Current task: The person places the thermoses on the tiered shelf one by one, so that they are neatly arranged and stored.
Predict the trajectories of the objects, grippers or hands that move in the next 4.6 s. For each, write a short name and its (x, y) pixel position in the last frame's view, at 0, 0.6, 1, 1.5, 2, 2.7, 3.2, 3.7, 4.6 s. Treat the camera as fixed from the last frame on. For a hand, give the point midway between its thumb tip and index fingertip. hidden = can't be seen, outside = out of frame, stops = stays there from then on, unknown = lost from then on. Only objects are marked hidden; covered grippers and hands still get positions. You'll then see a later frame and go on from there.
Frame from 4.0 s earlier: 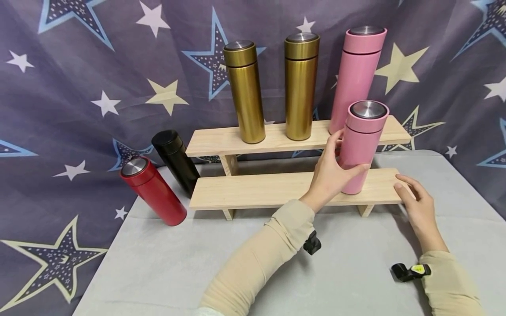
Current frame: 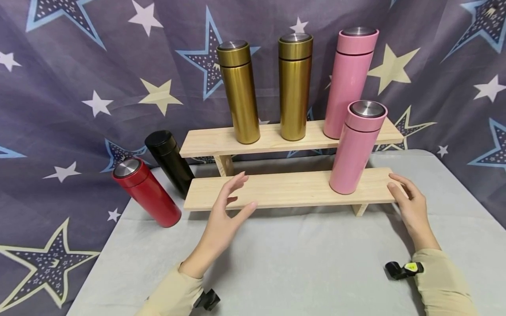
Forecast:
left hand: (246, 187) (216, 197) (194, 201) (160, 206) (130, 203) (124, 193) (139, 192) (145, 194) (147, 194)

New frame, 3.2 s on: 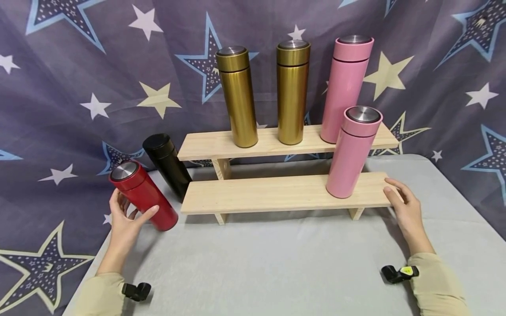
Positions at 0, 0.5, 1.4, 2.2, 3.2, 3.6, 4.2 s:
red thermos: (145, 196) (144, 196) (146, 196) (142, 194) (145, 188) (161, 187) (185, 181)
left hand: (136, 194) (142, 196) (144, 197) (141, 196) (146, 191) (161, 190) (186, 185)

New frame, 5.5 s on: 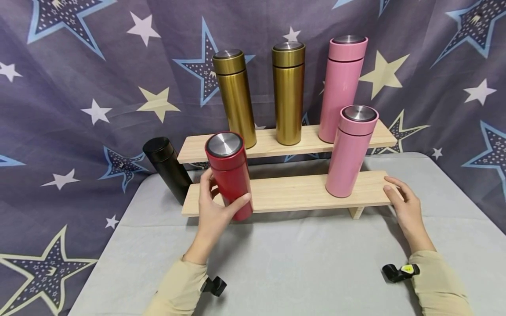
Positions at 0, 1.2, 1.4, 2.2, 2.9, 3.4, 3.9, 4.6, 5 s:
red thermos: (232, 176) (276, 158) (279, 155) (294, 153) (297, 154) stops
left hand: (230, 179) (272, 159) (276, 157) (290, 154) (292, 154) (293, 156) (287, 158) (265, 165) (246, 169)

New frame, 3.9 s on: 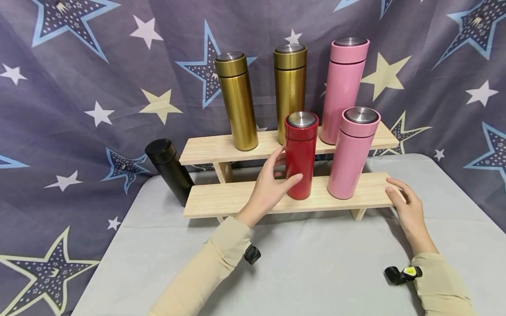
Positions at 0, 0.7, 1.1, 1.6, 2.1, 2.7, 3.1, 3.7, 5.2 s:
left hand: (289, 159) (267, 167) (248, 170) (213, 173) (184, 178) (162, 178) (162, 175) (159, 168) (165, 168)

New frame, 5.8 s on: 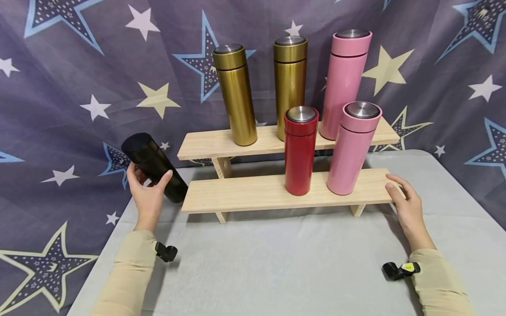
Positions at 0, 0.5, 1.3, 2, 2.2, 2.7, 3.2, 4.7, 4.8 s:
black thermos: (156, 168) (145, 163) (147, 157) (163, 156) (169, 156) (185, 152) (196, 149) (233, 154) (236, 154)
left hand: (149, 165) (139, 160) (143, 156) (160, 155) (165, 155) (180, 151) (191, 149) (227, 150) (229, 150)

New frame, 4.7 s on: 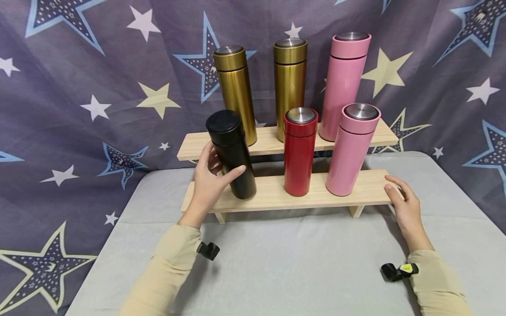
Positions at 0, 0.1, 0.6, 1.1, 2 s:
black thermos: (233, 154) (236, 154) (244, 155) stops
left hand: (226, 151) (229, 151) (237, 150) (236, 149) (233, 155)

